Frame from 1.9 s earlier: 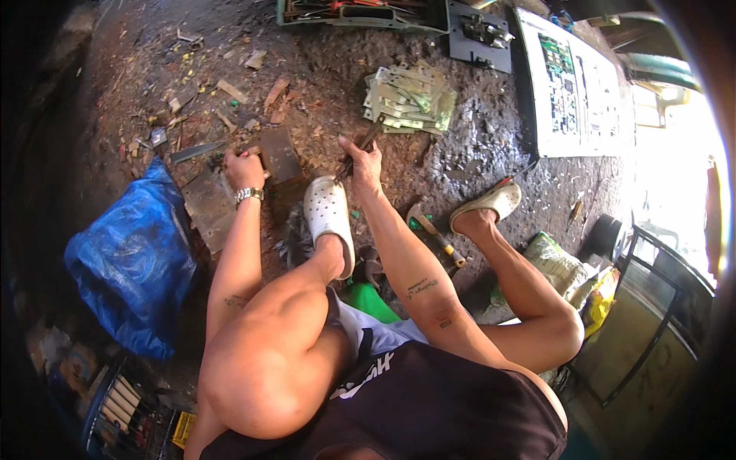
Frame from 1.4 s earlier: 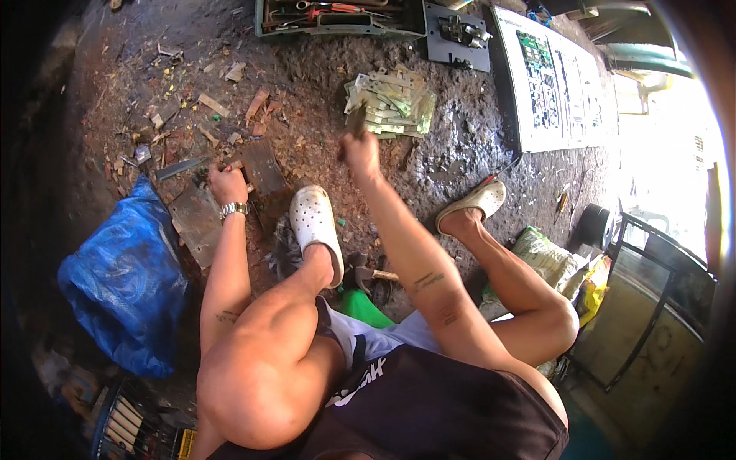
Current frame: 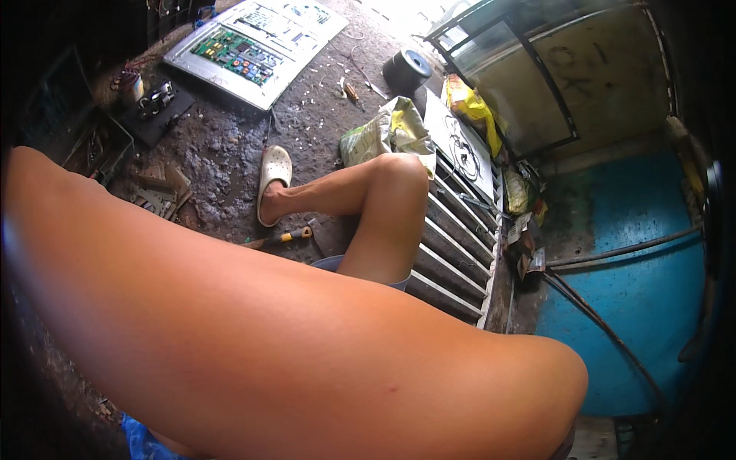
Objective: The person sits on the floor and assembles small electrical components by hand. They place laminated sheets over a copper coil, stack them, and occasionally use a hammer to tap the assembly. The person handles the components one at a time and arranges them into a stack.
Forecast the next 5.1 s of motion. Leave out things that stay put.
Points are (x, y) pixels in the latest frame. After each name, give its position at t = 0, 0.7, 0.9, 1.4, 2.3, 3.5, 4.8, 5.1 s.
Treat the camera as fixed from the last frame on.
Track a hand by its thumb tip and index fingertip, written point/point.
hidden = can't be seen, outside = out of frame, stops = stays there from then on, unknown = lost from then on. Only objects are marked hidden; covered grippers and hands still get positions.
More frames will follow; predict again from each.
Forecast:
transformer core with copper coil: hidden (149, 318) (150, 325) (185, 283) (185, 271) (193, 275) (175, 280) (174, 281)
left hand: (137, 327)/(125, 331) (146, 335)/(140, 338) (145, 336)/(140, 338) (188, 300)/(165, 299) (192, 271)/(173, 277) (207, 301)/(165, 271) (195, 303)/(149, 279) (192, 306)/(148, 280)
right hand: (71, 159)/(66, 146) (255, 213)/(258, 206) (274, 254)/(271, 243) (274, 251)/(270, 244) (239, 271)/(232, 254) (219, 276)/(178, 247) (199, 278)/(159, 253) (199, 278)/(155, 256)

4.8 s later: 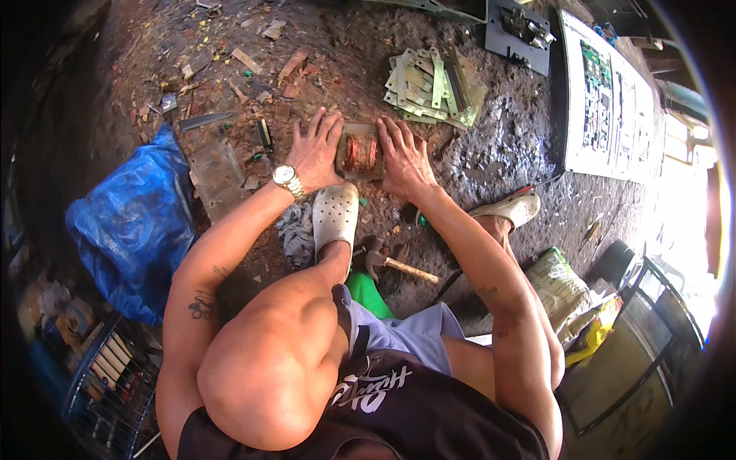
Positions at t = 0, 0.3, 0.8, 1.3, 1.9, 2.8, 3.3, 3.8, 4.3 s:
E-shaped lamination sheets: hidden hidden hidden (313, 106) (389, 73) stops
E-shaped lamination sheets: hidden hidden hidden hidden hidden hidden (415, 147) (399, 127) (434, 90)
left hand: (345, 184)/(341, 116) (340, 183)/(339, 116) (331, 184)/(328, 119) (306, 141)/(289, 83) (366, 105)/(365, 41) (349, 176)/(356, 116) (337, 186)/(343, 119) stops
right hand: (377, 179)/(382, 120) (378, 181)/(377, 118) (382, 180)/(380, 117) (382, 183)/(386, 122) (376, 180)/(375, 125) (378, 177)/(388, 115) (429, 183)/(437, 126) (400, 165)/(413, 135) (393, 158)/(409, 143)

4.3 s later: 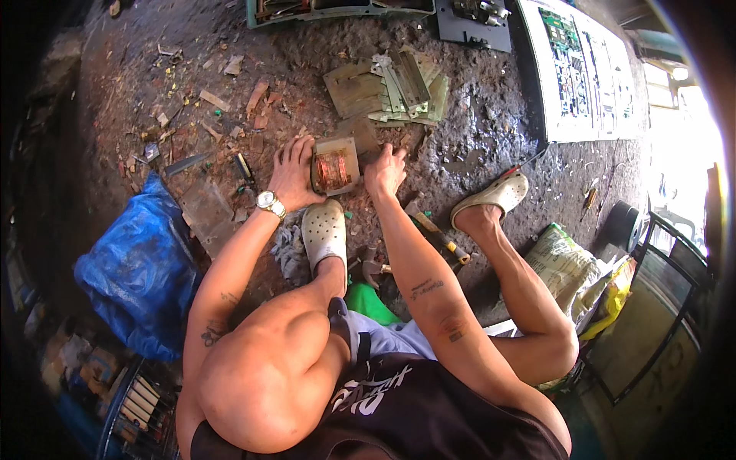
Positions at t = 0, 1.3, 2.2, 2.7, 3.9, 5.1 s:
E-shaped lamination sheets: hidden hidden (269, 177) (345, 95) stops
left hand: (321, 201)/(311, 136) (325, 201)/(310, 138) (273, 206)/(248, 155) (327, 135)/(306, 73) (331, 194)/(324, 133) (329, 198)/(324, 135)
right hand: (371, 166)/(385, 149) (363, 200)/(339, 136) (364, 190)/(348, 132) (365, 183)/(347, 136) (366, 186)/(367, 132) (444, 155)/(447, 151)

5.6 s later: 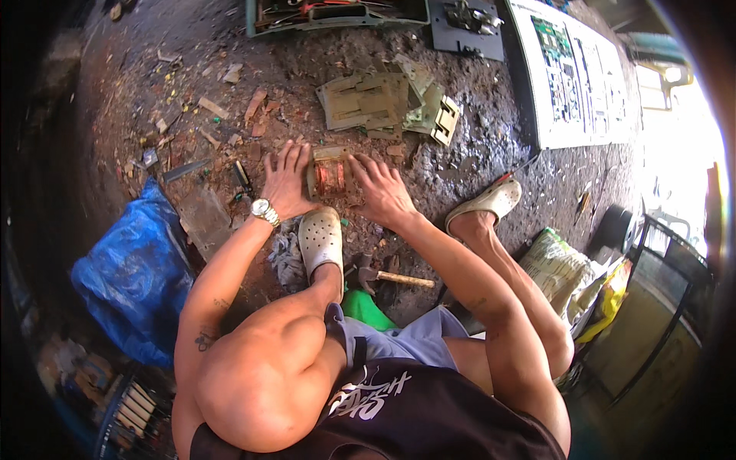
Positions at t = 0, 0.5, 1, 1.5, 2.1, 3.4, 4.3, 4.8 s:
transformer core with copper coil: (330, 175) (326, 176) (321, 181) (309, 173) (326, 176) (324, 176) (326, 181) (328, 176)
E-shaped lamination sheets: hidden hidden (379, 161) (407, 123) (407, 123) (407, 123) (407, 123) hidden
left hand: (322, 210)/(305, 143) (310, 173)/(302, 172) (299, 178)/(295, 172) (290, 182)/(283, 153) (321, 207)/(309, 145) (308, 207)/(301, 148) (318, 171)/(303, 118) (314, 206)/(304, 146)
right hand: (357, 206)/(358, 155) (344, 173)/(354, 168) (384, 172)/(380, 166) (358, 187)/(362, 155) (348, 206)/(338, 143) (361, 198)/(351, 144) (352, 208)/(345, 151) (364, 198)/(351, 143)

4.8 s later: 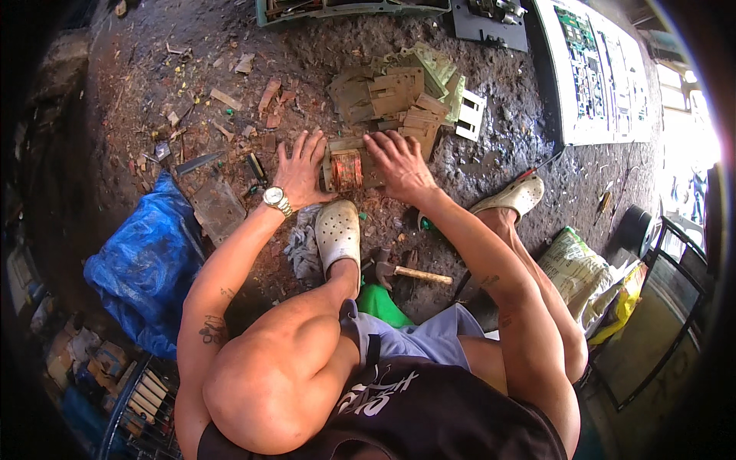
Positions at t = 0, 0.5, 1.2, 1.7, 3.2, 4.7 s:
left hand: (331, 199)/(321, 137) (334, 197)/(325, 137) (336, 216)/(322, 147) (336, 210)/(326, 141) (331, 140)/(300, 83) (337, 202)/(320, 142)
right hand: (383, 191)/(370, 135) (368, 197)/(355, 136) (364, 215)/(352, 157) (372, 204)/(367, 151) (374, 197)/(357, 140) (369, 192)/(355, 138)

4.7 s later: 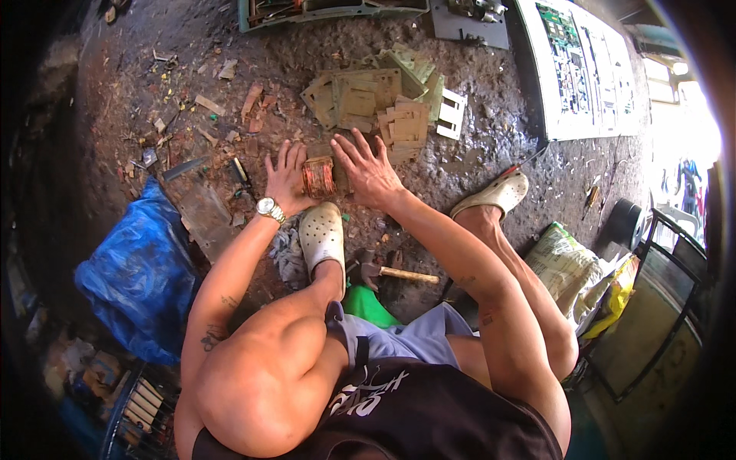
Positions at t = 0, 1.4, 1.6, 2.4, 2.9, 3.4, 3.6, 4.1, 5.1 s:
transformer core with copper coil: (319, 175) (335, 175) (331, 175) (331, 178) (328, 173) (325, 173) (325, 172) (335, 182) (376, 324)
E-shaped lamination sheets: hidden hidden hidden (354, 177) (407, 143) (417, 141) (417, 141) (417, 141) hidden
left hand: (321, 204)/(302, 146) (320, 205)/(307, 146) (320, 206)/(306, 147) (320, 203)/(311, 146) (321, 202)/(310, 146) (306, 194)/(281, 147) (285, 178)/(272, 164) (276, 215)/(267, 206) (239, 312)/(223, 302)
right hand: (352, 193)/(335, 140) (361, 202)/(345, 144) (362, 200)/(347, 140) (350, 170)/(360, 168) (415, 154)/(420, 148) (339, 166)/(354, 158) (325, 156)/(350, 147) (334, 169)/(341, 152) (393, 336)/(388, 267)

